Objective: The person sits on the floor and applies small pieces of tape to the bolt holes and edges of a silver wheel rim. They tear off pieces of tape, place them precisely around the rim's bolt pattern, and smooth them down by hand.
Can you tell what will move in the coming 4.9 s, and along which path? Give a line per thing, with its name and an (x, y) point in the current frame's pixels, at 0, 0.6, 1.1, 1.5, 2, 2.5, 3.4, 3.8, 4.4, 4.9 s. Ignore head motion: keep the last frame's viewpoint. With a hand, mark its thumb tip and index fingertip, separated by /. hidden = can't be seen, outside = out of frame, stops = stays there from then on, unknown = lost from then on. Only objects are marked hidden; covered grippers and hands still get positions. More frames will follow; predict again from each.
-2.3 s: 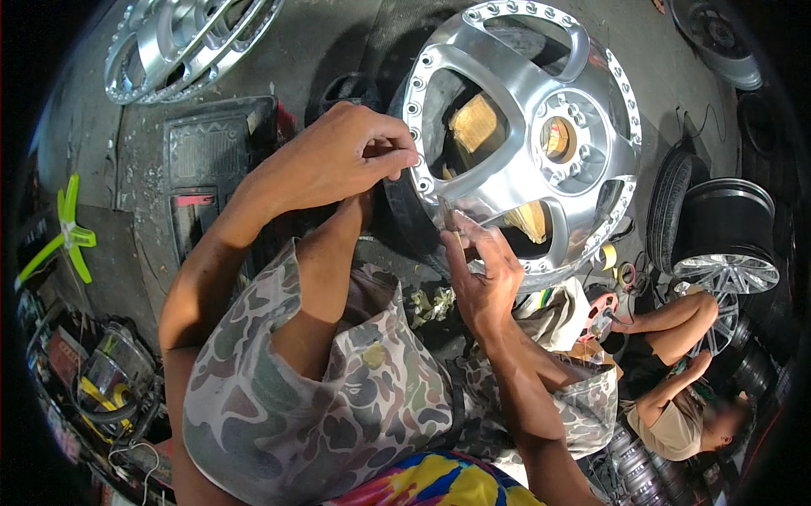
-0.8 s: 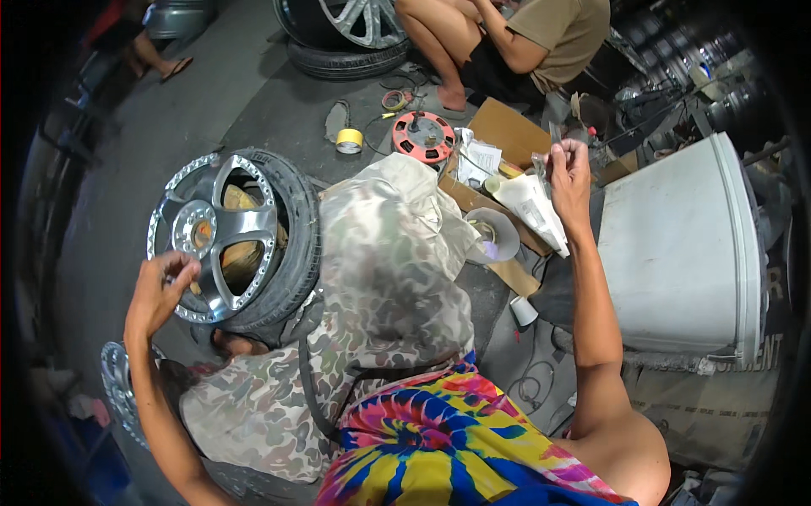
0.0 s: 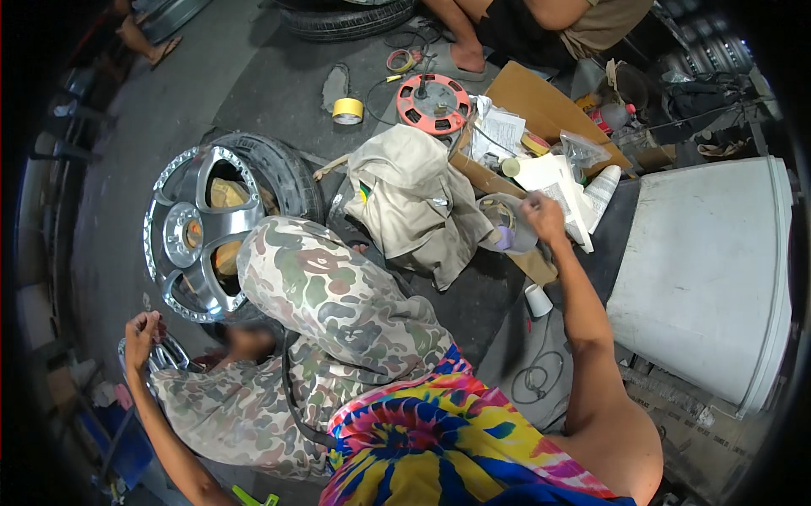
left hand: (155, 310)/(160, 324) (164, 306)/(167, 319) (166, 300)/(170, 313) (168, 302)/(172, 317) (169, 294)/(172, 309) (169, 294)/(171, 309) (169, 296)/(172, 308) (169, 296)/(172, 310) stops
right hand: (524, 202)/(532, 200) (500, 233)/(509, 224) (488, 246)/(496, 234) (502, 231)/(514, 226) (517, 236)/(530, 239) (518, 237)/(522, 241) (509, 248)/(508, 250) (507, 238)/(509, 234) (499, 219)/(509, 226) (509, 221)/(519, 218)

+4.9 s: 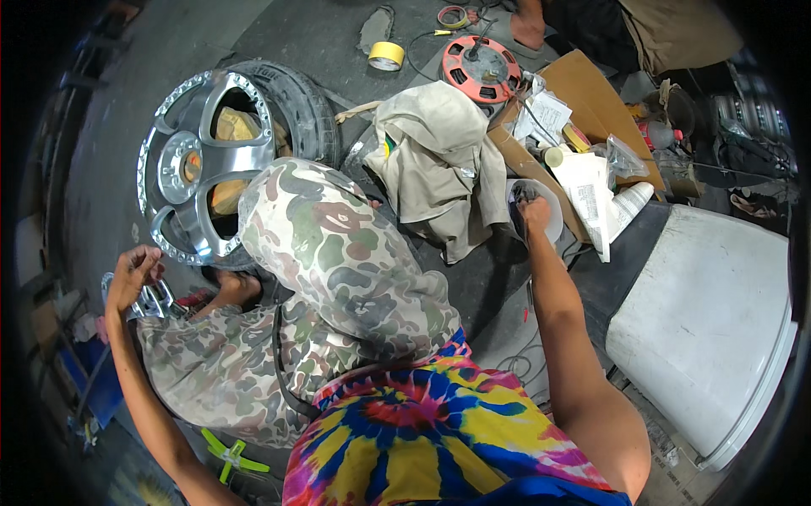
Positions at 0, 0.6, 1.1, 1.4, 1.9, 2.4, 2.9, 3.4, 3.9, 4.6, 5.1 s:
small metal blade: hidden (554, 192) (354, 186) (329, 164) (335, 212) (316, 221) (320, 225) (328, 226) (328, 230) (316, 222) (314, 219)
small clear plastic packet: (522, 199) (515, 181) (299, 226) (266, 215) (291, 202) (291, 203) (295, 199) (304, 198) (308, 198) (300, 194) (299, 191)
left hand: (151, 260)/(155, 273) (152, 238)/(155, 246) (265, 231)/(278, 226) (245, 211)/(261, 215) (262, 205)/(277, 205) (268, 205)/(282, 205) (269, 202)/(282, 205) (277, 199)/(289, 199) stops
right hand: (512, 199)/(522, 198) (527, 186)/(526, 189) (318, 209)/(323, 199) (308, 187)/(313, 169) (330, 230)/(314, 195) (323, 237)/(319, 221) (329, 238)/(327, 226) (337, 233)/(337, 225) (335, 238)/(337, 230) (328, 237)/(331, 229) (327, 239)/(328, 229)

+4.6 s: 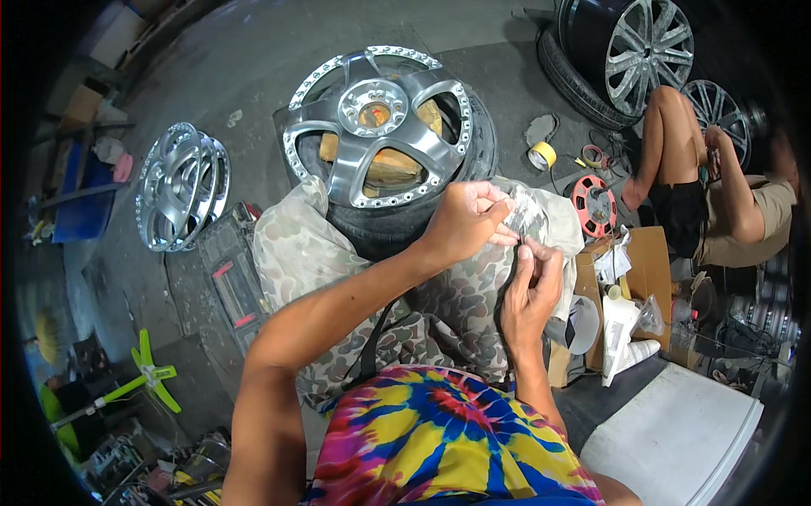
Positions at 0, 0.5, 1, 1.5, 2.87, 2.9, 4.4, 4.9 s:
small metal blade: (522, 240) (522, 237) (518, 236) (520, 236) (537, 231) (537, 232) (532, 241) (529, 242)
right hand: (524, 254)/(526, 251) (522, 255)/(524, 250) (523, 251)/(524, 248) (521, 251)/(524, 247) (530, 234)/(532, 236) (529, 239)/(532, 240) (528, 247)/(534, 244) (531, 254)/(534, 242)

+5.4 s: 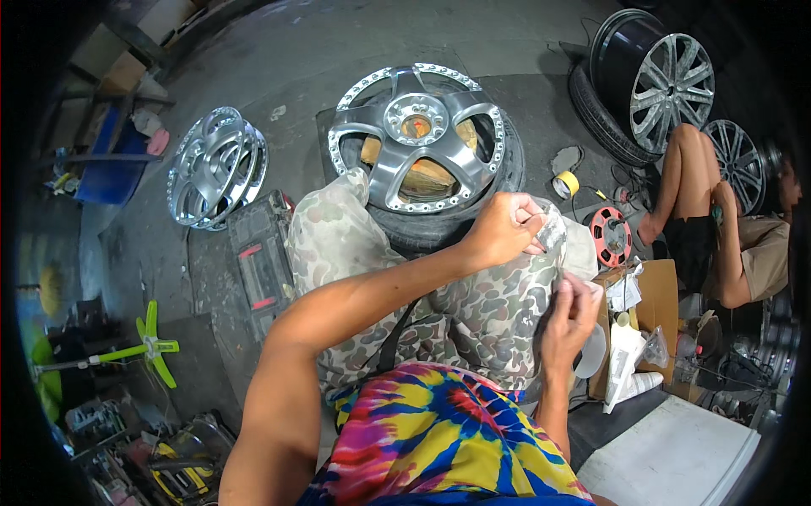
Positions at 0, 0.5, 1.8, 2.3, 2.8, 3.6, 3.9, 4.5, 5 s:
small metal blade: (561, 271) (608, 300) (402, 158) (367, 171) (362, 134) (352, 142) stops
small clear plastic packet: (551, 231) (587, 305) hidden hidden hidden hidden hidden hidden hidden
left hand: (544, 222)/(542, 227) (560, 304)/(567, 277) (324, 169)/(336, 158) (353, 169)/(357, 178) (314, 171)/(333, 183) (324, 162)/(332, 166) (338, 159)/(341, 159) (341, 160)/(344, 163) (342, 159)/(344, 167)
right hand: (565, 283)/(563, 273) (597, 297)/(594, 303) (414, 160)/(411, 156) (375, 173)/(375, 172) (369, 137)/(370, 133) (358, 148)/(359, 137) (356, 148)/(354, 136) stops

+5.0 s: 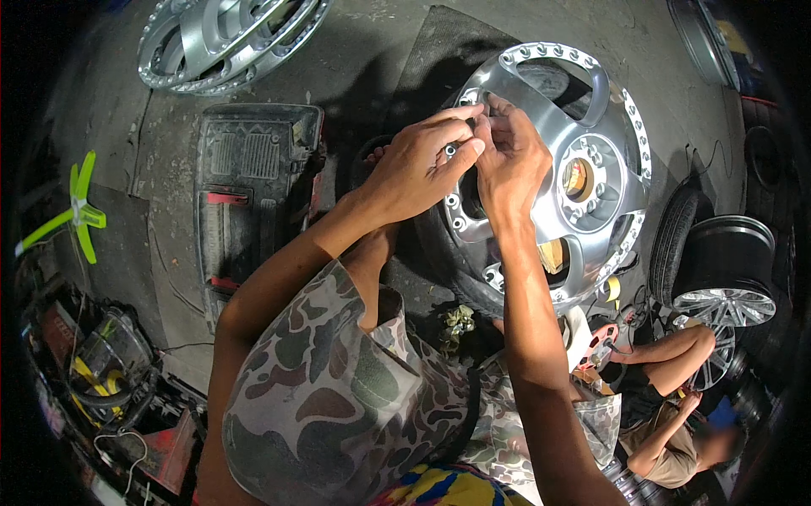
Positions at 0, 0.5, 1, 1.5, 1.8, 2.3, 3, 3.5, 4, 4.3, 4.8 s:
small metal blade: (487, 106) (487, 107) (478, 105) (480, 104) (479, 106) (472, 123) (525, 89) (496, 72) (505, 76) (522, 92) (526, 100)
left hand: (477, 149)/(463, 150) (479, 149)/(464, 150) (474, 154)/(458, 154) (476, 157)/(458, 156) (473, 160)/(455, 162) (460, 162)/(448, 161) (406, 122)/(413, 165) (401, 151)/(409, 191) stops
right hand: (482, 124)/(491, 103) (485, 122)/(491, 100) (484, 120)/(483, 100) (485, 119)/(482, 102) (486, 122)/(481, 104) (483, 132)/(481, 115) (537, 91)/(538, 82) (493, 76)/(489, 60) (505, 84)/(501, 69) (523, 100)/(520, 84) (530, 106)/(524, 85)

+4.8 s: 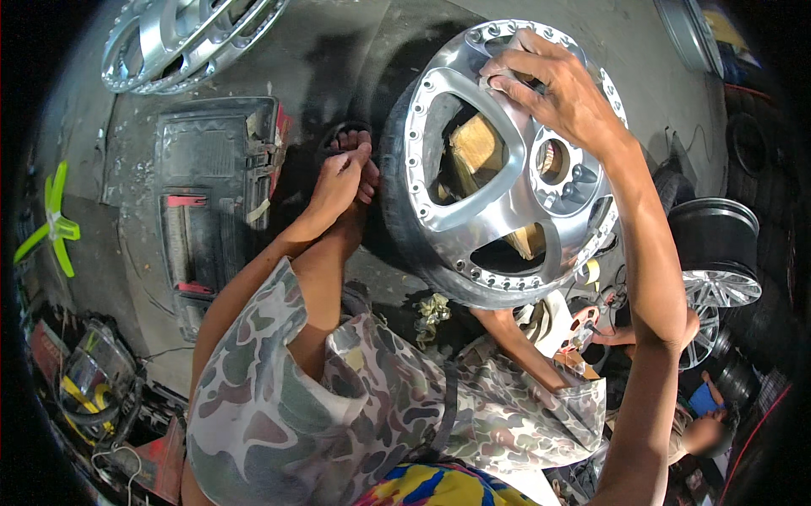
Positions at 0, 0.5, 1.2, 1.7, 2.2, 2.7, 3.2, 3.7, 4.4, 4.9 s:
small metal blade: (495, 80) (520, 109) (531, 163) (481, 224) (536, 171) (521, 188) (518, 195) (484, 228) (492, 224) (484, 236)
left hand: (364, 142)/(374, 174) (363, 142)/(371, 174) (354, 130)/(366, 162) (460, 232)/(452, 221) (398, 141)/(394, 145) (396, 146)/(393, 149) (395, 145)/(386, 147) (412, 191)/(403, 183) (377, 222)/(367, 219) (378, 219)/(370, 212)
right hand: (499, 86)/(493, 64) (531, 128)/(525, 111) (534, 179)/(533, 163) (484, 234)/(484, 219) (544, 185)/(548, 169) (528, 202)/(532, 186) (522, 210)/(527, 193) (478, 248)/(482, 228) (497, 241)/(505, 221) (480, 251)/(484, 234)

